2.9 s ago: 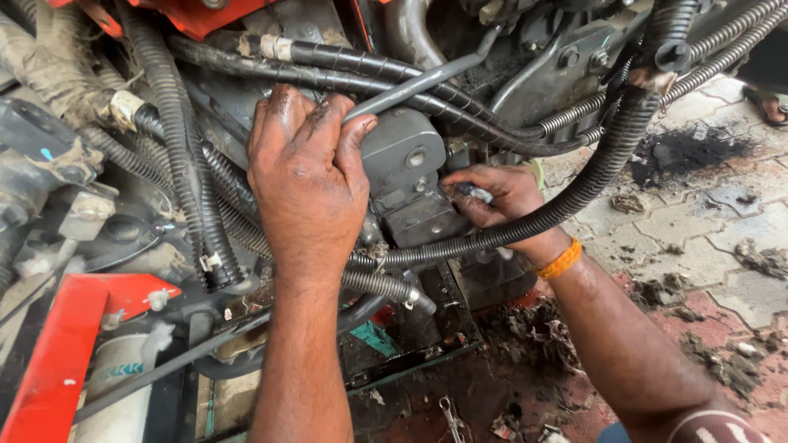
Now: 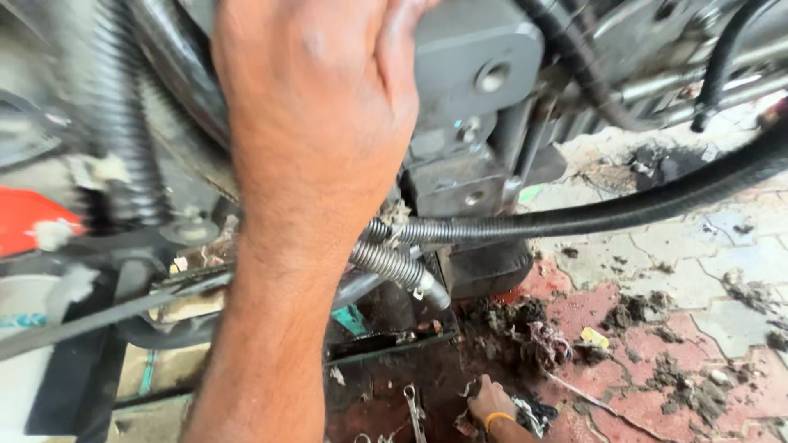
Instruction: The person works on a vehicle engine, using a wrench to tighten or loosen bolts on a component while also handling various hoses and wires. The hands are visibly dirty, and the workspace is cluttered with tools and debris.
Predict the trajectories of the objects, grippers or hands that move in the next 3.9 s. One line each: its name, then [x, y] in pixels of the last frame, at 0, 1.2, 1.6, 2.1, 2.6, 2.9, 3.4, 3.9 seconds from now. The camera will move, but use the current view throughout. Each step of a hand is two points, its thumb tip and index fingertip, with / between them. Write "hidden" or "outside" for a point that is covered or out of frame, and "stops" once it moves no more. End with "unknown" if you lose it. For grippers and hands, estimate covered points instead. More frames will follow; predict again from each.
dark metal flange with holes: hidden [482, 195] [471, 209] [522, 161] hidden hidden hidden hidden
left hand: [412, 5]/outside [471, 94]/[514, 35] [446, 74]/[502, 42] [465, 95]/[498, 55] [471, 141]/[529, 67] [491, 108]/[539, 91] [492, 118]/[544, 79] [489, 109]/[548, 64]
right hand: [461, 383]/[479, 366] [491, 226]/[492, 175] [487, 222]/[488, 190] [530, 181]/[538, 144] [592, 90]/[620, 41] [527, 70]/[510, 22] [531, 100]/[504, 51] [530, 97]/[497, 40]

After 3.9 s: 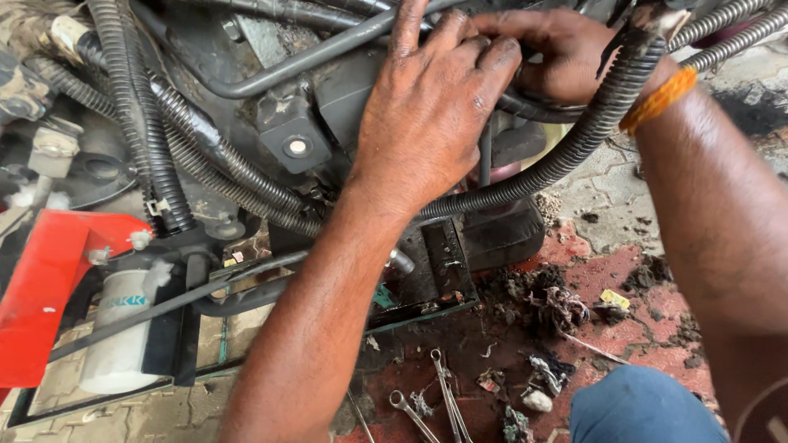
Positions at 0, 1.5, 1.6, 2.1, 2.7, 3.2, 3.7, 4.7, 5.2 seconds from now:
left hand: [461, 93]/[501, 50] [534, 214]/[500, 145] [537, 217]/[501, 149] [544, 212]/[521, 174] [541, 218]/[507, 161] [535, 226]/[502, 159] [534, 222]/[507, 155] [540, 223]/[515, 165] [539, 220]/[516, 182]
right hand: [507, 73]/[471, 27] [542, 41]/[505, 20] [552, 21]/outside [571, 19]/[539, 9] outside [564, 20]/outside [578, 36]/outside [574, 47]/[560, 47] [551, 80]/[547, 60]

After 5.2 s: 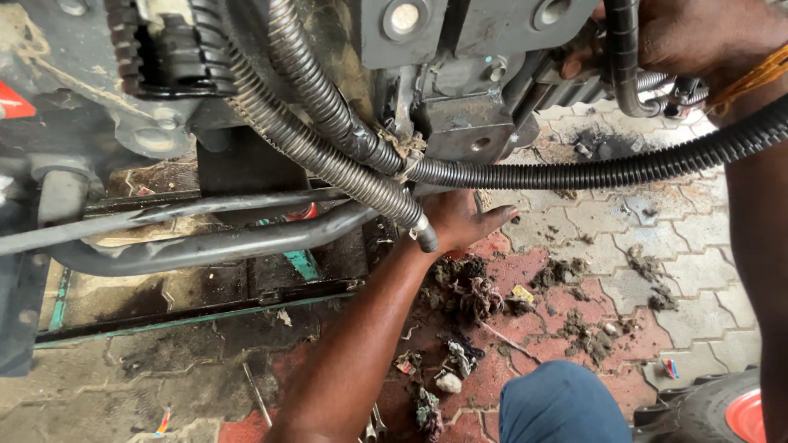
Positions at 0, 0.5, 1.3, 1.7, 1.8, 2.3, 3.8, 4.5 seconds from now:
left hand: [515, 214]/[496, 169] [520, 218]/[496, 129] [485, 231]/[479, 176] [416, 195]/[419, 195] [410, 192]/[415, 190] [399, 192]/[401, 185] [381, 349]/[379, 322] [370, 340]/[370, 317]
right hand: [579, 68]/[580, 44] [567, 65]/[565, 44] [595, 117]/[594, 104] [540, 80]/[521, 81] [534, 74]/[520, 68] [528, 75]/[515, 63] [431, 355]/[433, 355] [426, 374]/[419, 367]

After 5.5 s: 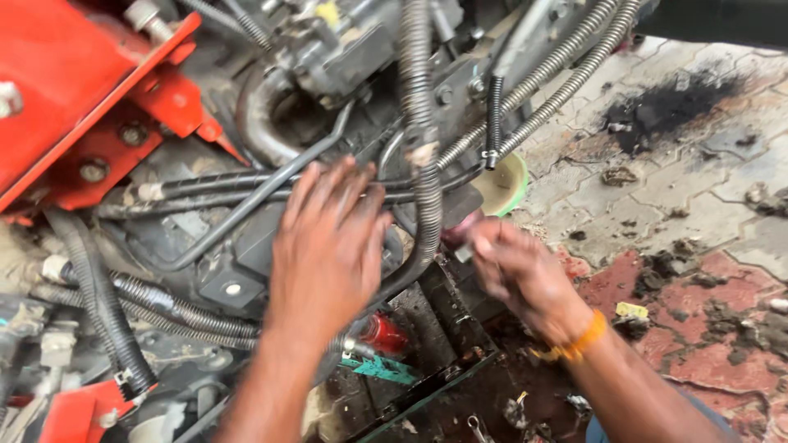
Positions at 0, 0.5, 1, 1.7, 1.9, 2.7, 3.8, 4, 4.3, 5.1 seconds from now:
small steel bolt: [464, 251] [410, 96] [420, 100] [411, 105] [413, 99] [412, 99] [407, 99] [408, 98] hidden hidden
thin bent metal pipe: [388, 150] [410, 128] [407, 130] [406, 132] [403, 133] hidden [397, 135] [395, 140] [386, 150] [381, 154]
left hand: [381, 221]/[376, 192] [402, 156]/[398, 147] [399, 156]/[409, 64] [402, 130]/[391, 96] [389, 161]/[387, 152] [417, 131]/[398, 56] [410, 189]/[396, 175] [409, 227]/[390, 166] [383, 208]/[380, 166] [376, 164]/[367, 163]
right hand: [481, 240]/[474, 238] [423, 104]/[419, 101] [431, 112]/[431, 108] [425, 112]/[421, 103] [425, 108]/[418, 99] [423, 104]/[414, 100] [417, 108]/[414, 100] [417, 103]/[411, 100] [413, 96]/[405, 101] [402, 94]/[389, 98]

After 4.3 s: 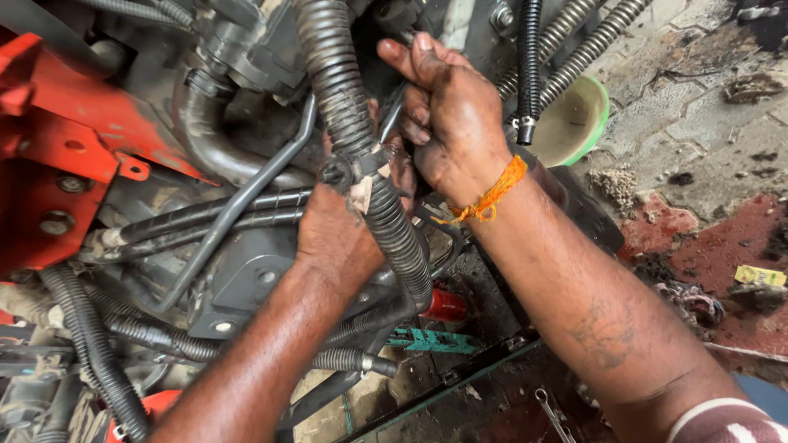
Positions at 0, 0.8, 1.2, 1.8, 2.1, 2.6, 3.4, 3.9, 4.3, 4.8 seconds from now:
small steel bolt: hidden hidden hidden hidden hidden [424, 3] outside outside hidden hidden
thin bent metal pipe: [392, 119] [387, 126] [390, 120] [395, 112] [389, 118] [409, 107] [403, 101] [407, 100] [377, 122] [380, 115]
left hand: [401, 192]/[391, 139] [380, 140]/[370, 140] [385, 142]/[380, 139] [382, 134]/[382, 110] [376, 282]/[365, 247] [525, 286]/[447, 253] [480, 226]/[381, 201] [464, 223]/[374, 206] [504, 228]/[390, 202] [551, 239]/[467, 214]
right hand: [420, 34]/[411, 43] [402, 35]/[385, 45] [389, 34]/[374, 40] [394, 38]/[379, 42] [409, 42]/[404, 36] [441, 2]/[427, 13] outside outside outside [546, 184]/[538, 208]

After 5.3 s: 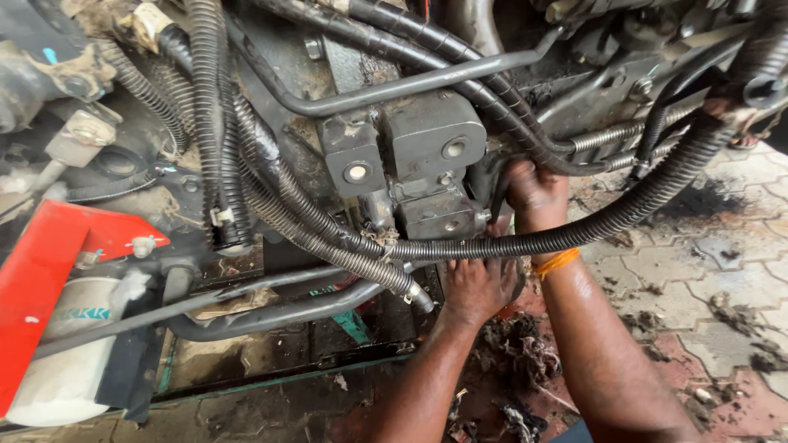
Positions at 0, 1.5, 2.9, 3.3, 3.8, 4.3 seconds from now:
thick silver bolt: hidden hidden [590, 224] [582, 90] [570, 72] hidden
thin bent metal pipe: [569, 98] [569, 98] [569, 98] [544, 99] [519, 100] [499, 100]
left hand: [513, 267]/[492, 227] [480, 255]/[472, 256] [536, 171]/[535, 125] [508, 129]/[496, 103] [510, 121]/[504, 93] [513, 115]/[510, 89]
right hand: [514, 162]/[513, 160] [493, 217]/[494, 235] [596, 232]/[586, 225] [602, 80]/[599, 75] [589, 68]/[583, 62] [580, 79]/[592, 58]

